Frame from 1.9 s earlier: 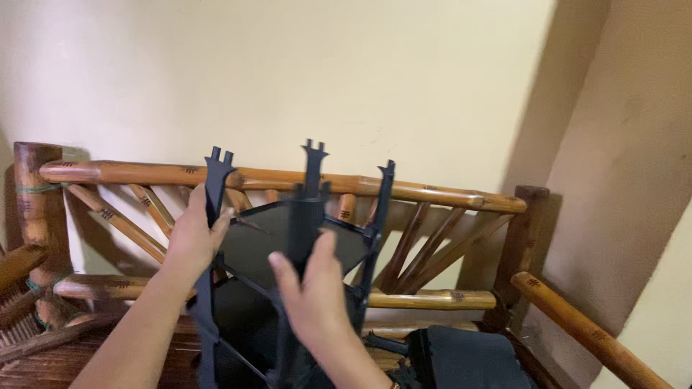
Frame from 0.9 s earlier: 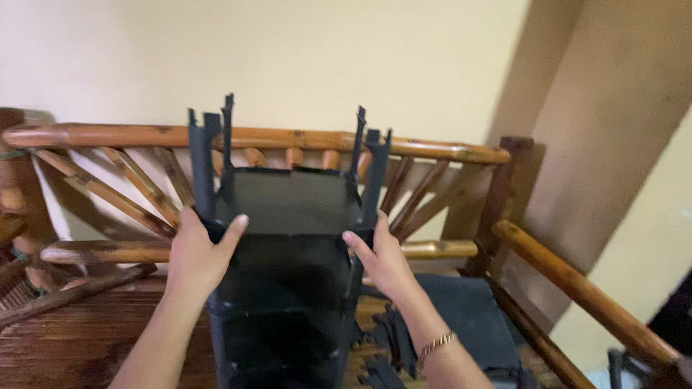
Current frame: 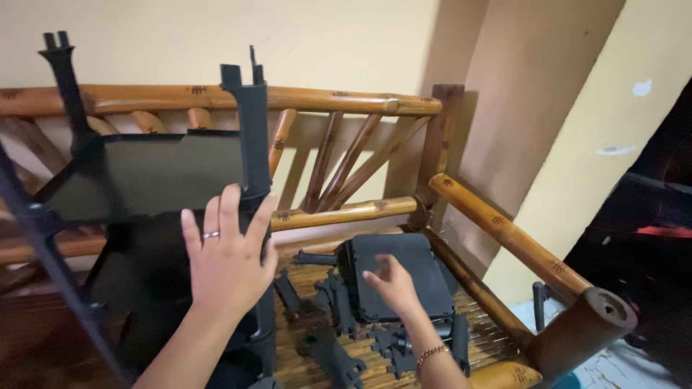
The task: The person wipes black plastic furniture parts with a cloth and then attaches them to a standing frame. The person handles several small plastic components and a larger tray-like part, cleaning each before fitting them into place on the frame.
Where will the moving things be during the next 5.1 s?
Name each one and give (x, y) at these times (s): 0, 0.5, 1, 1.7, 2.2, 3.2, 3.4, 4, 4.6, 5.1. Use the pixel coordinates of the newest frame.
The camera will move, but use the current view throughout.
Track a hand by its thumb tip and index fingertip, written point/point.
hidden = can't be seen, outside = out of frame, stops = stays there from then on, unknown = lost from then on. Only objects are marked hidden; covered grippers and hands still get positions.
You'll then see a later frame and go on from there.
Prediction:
black plastic tray: (402, 274) (406, 277) (385, 251) (314, 230) (281, 234) (283, 226) (297, 251) (305, 276) (307, 253) (328, 288)
gray and yellow cloth: (263, 384) (263, 384) (263, 384) (263, 384) (328, 365) (251, 289) (307, 232) (359, 172) (368, 186) (258, 229)
left hand: (269, 243)/(269, 197) (267, 232)/(266, 189) (232, 234)/(207, 176) (261, 210)/(271, 206) (230, 218)/(241, 214) (246, 236)/(264, 229) (272, 255)/(278, 238) (261, 316)/(284, 242) (241, 327)/(255, 254) (278, 238)/(287, 237)
right hand: (367, 276)/(378, 262) (382, 300)/(385, 313) (394, 285)/(391, 295) (389, 283)/(366, 287) (391, 288)/(378, 288) (295, 293)/(272, 250) (334, 238)/(326, 174) (360, 174)/(365, 138) (374, 138)/(358, 149) (281, 161)/(293, 181)

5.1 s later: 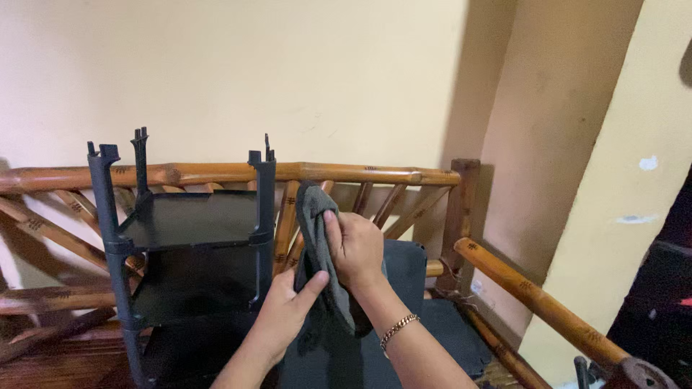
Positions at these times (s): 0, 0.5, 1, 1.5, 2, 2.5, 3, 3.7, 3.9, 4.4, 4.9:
black plastic tray: (362, 313) (347, 360) outside outside outside outside outside outside outside outside (395, 387)
gray and yellow cloth: (324, 254) (327, 308) (369, 354) (371, 358) (364, 347) (365, 350) (394, 351) (383, 353) (404, 345) (418, 357) (403, 330)
left hand: (325, 272)/(330, 273) (321, 334)/(330, 313) (353, 381)/(364, 351) (363, 338)/(364, 344) (339, 333)/(352, 342) (314, 336)/(320, 349) (320, 345)/(330, 359) (346, 330)/(356, 338) (289, 353)/(306, 365) (307, 346)/(317, 355) (368, 328)/(368, 327)
right hand: (328, 215)/(335, 230) (328, 284)/(331, 257) (364, 322)/(372, 322) (359, 320)/(373, 320) (359, 313)/(363, 316) (339, 349)/(348, 314) (379, 336)/(389, 334) (363, 335)/(359, 312) (386, 340)/(384, 310) (413, 313)/(419, 325) (374, 287)/(392, 298)

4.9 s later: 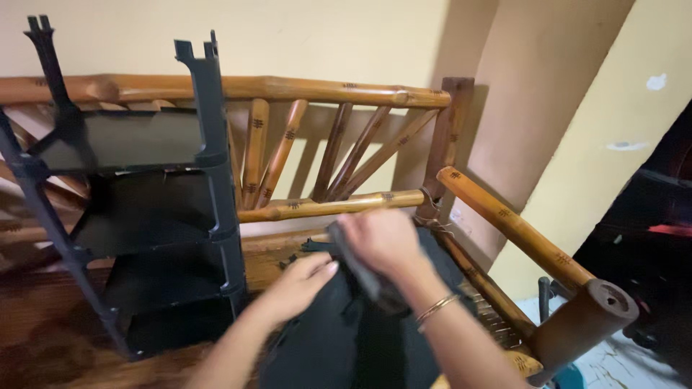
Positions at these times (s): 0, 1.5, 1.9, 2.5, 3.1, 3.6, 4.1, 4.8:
black plastic tray: (357, 324) (337, 339) (344, 327) (340, 325) (329, 321) (336, 324) (328, 320) (321, 320)
gray and yellow cloth: (365, 270) (382, 307) (340, 290) (407, 278) (369, 301) (320, 300) (318, 301) (366, 309)
left hand: (331, 265)/(334, 264) (307, 259)/(318, 267) (294, 261)/(306, 268) (296, 269)/(309, 275) (288, 262)/(301, 269) (279, 258)/(299, 260) (274, 256)/(292, 257) (264, 258)/(276, 262)
right hand: (341, 221)/(361, 233) (365, 257)/(379, 273) (320, 260)/(328, 258) (422, 253)/(424, 253) (353, 294)/(370, 273) (278, 319)/(287, 286) (291, 315)/(299, 279) (348, 306)/(367, 280)

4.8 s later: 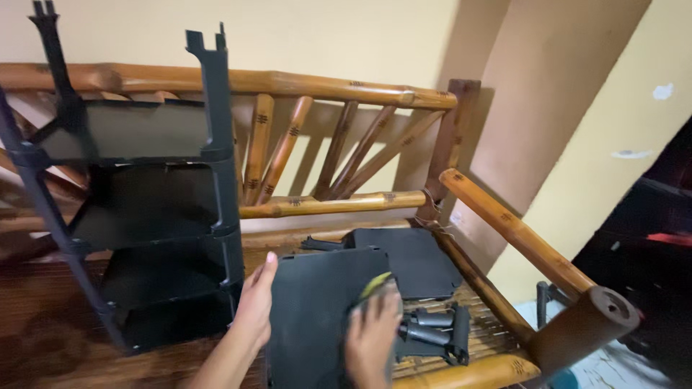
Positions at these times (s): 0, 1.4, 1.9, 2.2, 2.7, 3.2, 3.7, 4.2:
black plastic tray: (328, 322) (346, 333) (334, 328) (331, 328) (337, 331) (374, 286) (359, 333) (334, 334)
gray and yellow cloth: (374, 313) (417, 305) (380, 285) (380, 317) (389, 372) (457, 289) (422, 314) (426, 312)
left hand: (273, 258)/(283, 262) (295, 264)/(306, 271) (330, 278)/(306, 281) (328, 276)/(308, 280) (339, 271)/(313, 266) (352, 263)/(347, 271) (327, 266)/(340, 267) (271, 273)/(283, 279)
right hand: (355, 309)/(375, 284) (397, 254)/(393, 266) (371, 237)/(369, 248) (404, 276)/(394, 284) (411, 316)/(392, 320) (466, 225)/(455, 246) (390, 250)/(400, 266) (392, 276)/(404, 267)

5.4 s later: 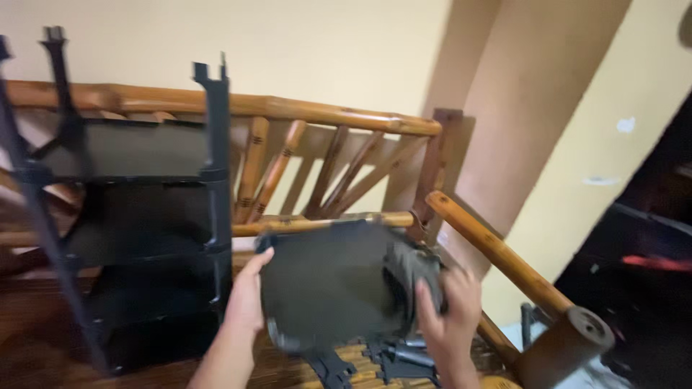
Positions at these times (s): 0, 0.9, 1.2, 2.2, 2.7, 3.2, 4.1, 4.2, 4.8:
black plastic tray: (341, 285) (330, 300) (348, 285) (304, 299) (296, 316) (297, 302) (318, 287) (325, 296) (339, 311)
gray and yellow cloth: (413, 277) (334, 269) (345, 262) (336, 231) (302, 246) (346, 231) (382, 190) (370, 227) (399, 234)
left hand: (270, 251)/(288, 256) (251, 226)/(299, 239) (267, 234)/(301, 234) (307, 239)/(317, 204) (290, 260)/(291, 248) (291, 267)/(302, 239) (252, 243)/(263, 226) (262, 249)/(273, 230) (284, 259)/(295, 235)
right hand: (421, 285)/(437, 286) (285, 311)/(275, 256) (293, 273)/(287, 220) (332, 203)/(334, 163) (322, 225)/(292, 201) (368, 222)/(355, 207) (394, 195)/(403, 150) (347, 230)/(346, 190) (336, 241)/(334, 218)

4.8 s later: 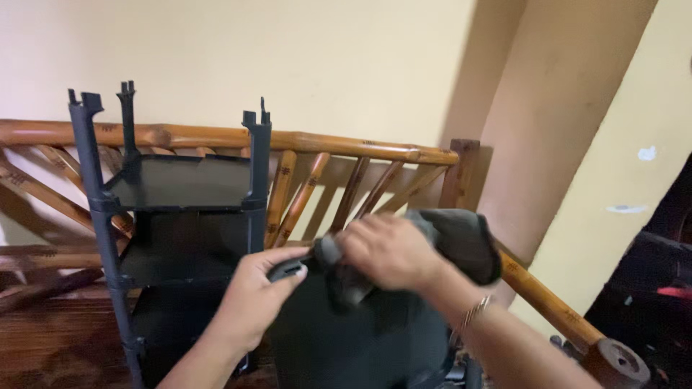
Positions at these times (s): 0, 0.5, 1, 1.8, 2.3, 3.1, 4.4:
black plastic tray: (357, 322) (370, 323) (369, 317) (353, 306) (352, 312) (330, 306) (333, 305)
gray and yellow cloth: (409, 251) (392, 248) (372, 245) (374, 235) (409, 234) (377, 232) (400, 204)
left hand: (306, 275)/(315, 253) (306, 273)/(312, 254) (316, 271)/(323, 253) (286, 244)/(300, 227) (299, 255)/(311, 237) (269, 276)/(276, 267) (309, 280)/(302, 270)
right hand: (352, 258)/(350, 237) (341, 256)/(338, 239) (332, 236)/(339, 223) (370, 229)/(371, 199) (371, 233)/(367, 219) (396, 226)/(386, 205) (413, 203)/(405, 182)

